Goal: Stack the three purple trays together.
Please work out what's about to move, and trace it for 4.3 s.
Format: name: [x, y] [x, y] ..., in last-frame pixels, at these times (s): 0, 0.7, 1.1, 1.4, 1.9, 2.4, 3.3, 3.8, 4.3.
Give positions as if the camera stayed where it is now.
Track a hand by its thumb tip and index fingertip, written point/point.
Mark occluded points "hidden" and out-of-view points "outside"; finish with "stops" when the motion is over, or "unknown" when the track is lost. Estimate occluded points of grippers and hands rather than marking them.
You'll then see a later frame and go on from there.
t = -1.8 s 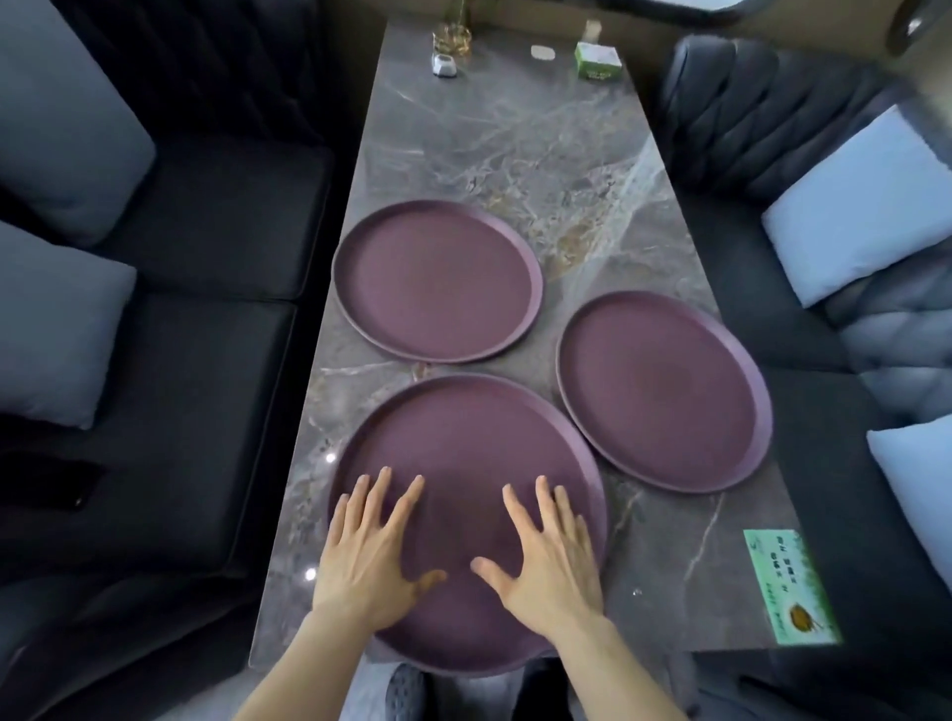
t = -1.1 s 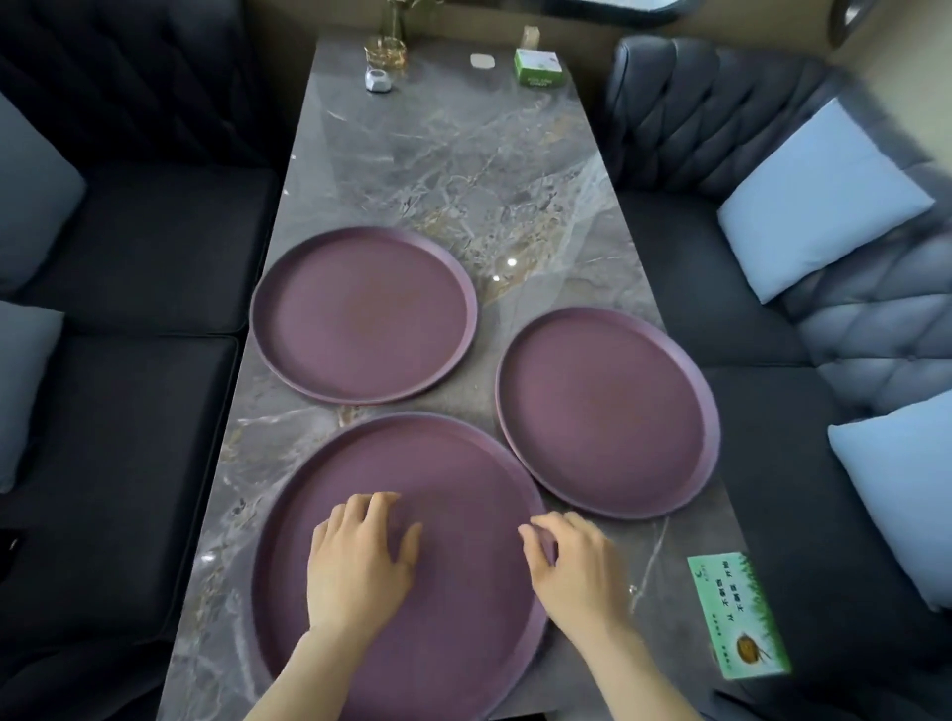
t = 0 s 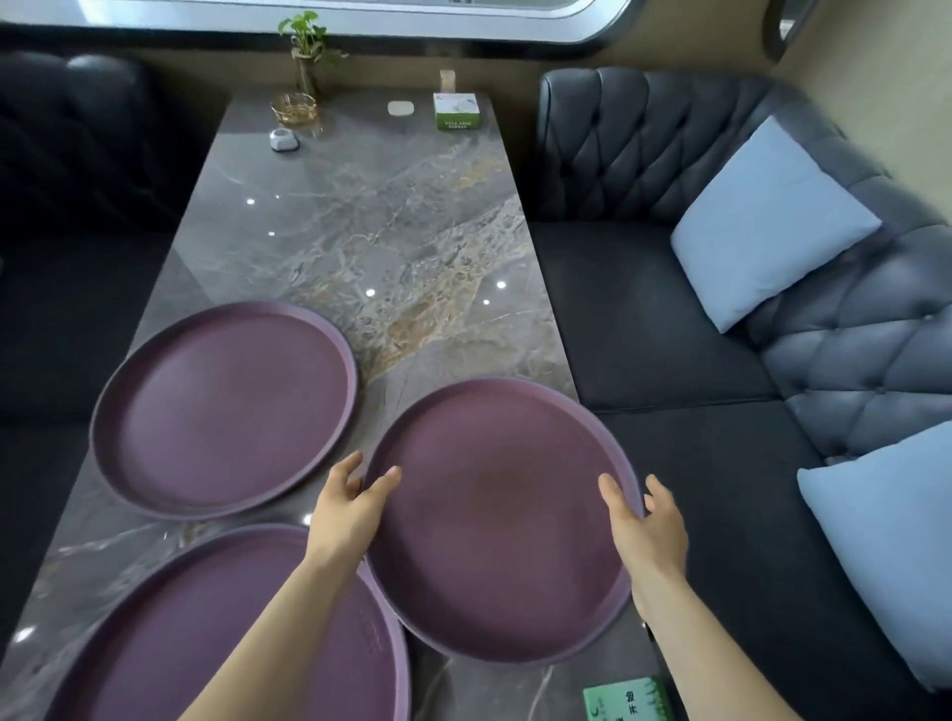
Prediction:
round purple tray: [501, 517] [317, 664] [317, 677] [319, 676] [376, 648] [404, 632] [408, 631] [408, 631] hidden
round purple tray: [225, 409] [225, 409] [225, 409] [225, 409] [225, 409] [225, 409] [227, 408] [250, 446] [308, 655]
left hand: [402, 467]/[366, 452] [35, 692]/[50, 664] [58, 719]/[46, 680] outside/[43, 678] [107, 697]/[111, 643] [93, 614]/[101, 594] [111, 406]/[68, 409] [82, 442]/[53, 432] [124, 628]/[122, 599]
right hand: [608, 474]/[653, 470] [381, 683]/[425, 678] [353, 708]/[421, 677] outside/[414, 681] [435, 717]/[454, 674] [409, 638]/[459, 602] [295, 352]/[348, 338] [362, 402]/[386, 394] [465, 673]/[464, 639]

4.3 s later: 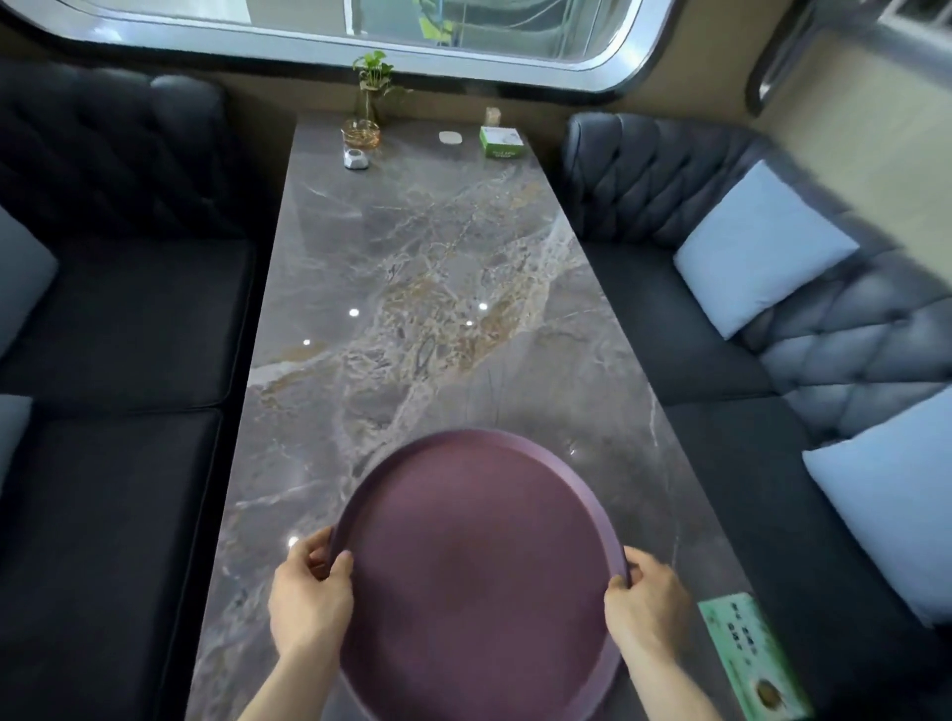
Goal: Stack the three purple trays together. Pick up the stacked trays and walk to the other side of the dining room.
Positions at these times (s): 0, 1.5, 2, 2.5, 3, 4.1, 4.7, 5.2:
round purple tray: [479, 583] [481, 605] [480, 604] [479, 605] [473, 597] [324, 211] [829, 203] outside
left hand: [343, 553]/[331, 532] [343, 570]/[342, 559] [346, 572]/[350, 559] [346, 573]/[346, 560] [359, 554]/[329, 567] outside [461, 26]/outside outside
right hand: [624, 583]/[615, 559] [627, 594]/[624, 566] [626, 596]/[620, 573] [625, 592]/[624, 565] [586, 565]/[618, 561] [669, 38]/outside outside outside

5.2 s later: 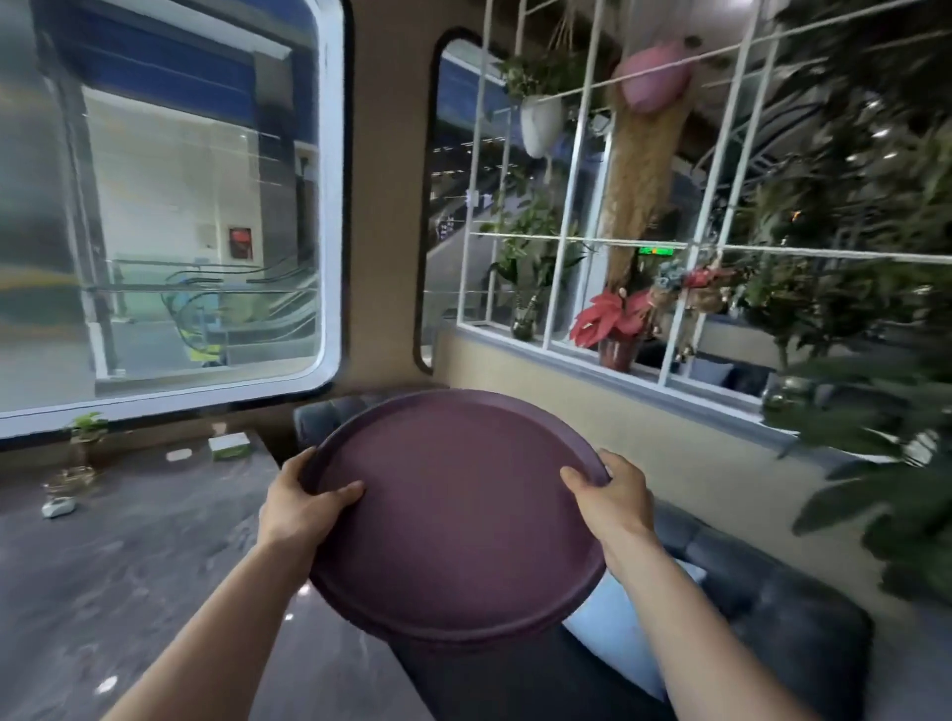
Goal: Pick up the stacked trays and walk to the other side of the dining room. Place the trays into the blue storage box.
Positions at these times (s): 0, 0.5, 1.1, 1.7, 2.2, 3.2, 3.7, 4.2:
round purple tray: [457, 514] [754, 604] hidden hidden hidden hidden hidden hidden
left hand: [365, 486]/[318, 452] [646, 525]/[611, 486] unknown
right hand: [560, 465]/[579, 461] [933, 628]/outside unknown

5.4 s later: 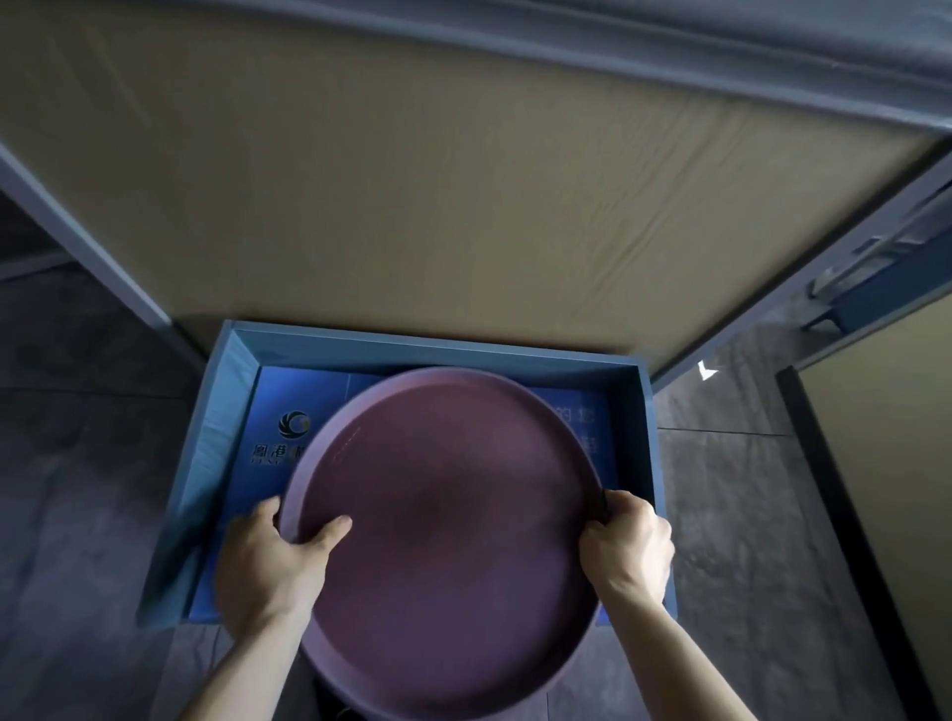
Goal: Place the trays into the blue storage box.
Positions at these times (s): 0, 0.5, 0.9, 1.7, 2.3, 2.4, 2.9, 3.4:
left hand: [349, 517]/[291, 515] [353, 520]/[280, 509] [358, 523]/[288, 520] [362, 515]/[285, 515] [360, 529]/[295, 474] [379, 538]/[350, 455] [437, 591]/[406, 461] [437, 588]/[408, 461]
right hand: [611, 535]/[599, 531] [609, 538]/[604, 534] [607, 530]/[597, 513] [605, 529]/[604, 498] [606, 527]/[608, 502] [593, 523]/[607, 483] [481, 599]/[514, 472] [486, 592]/[516, 474]

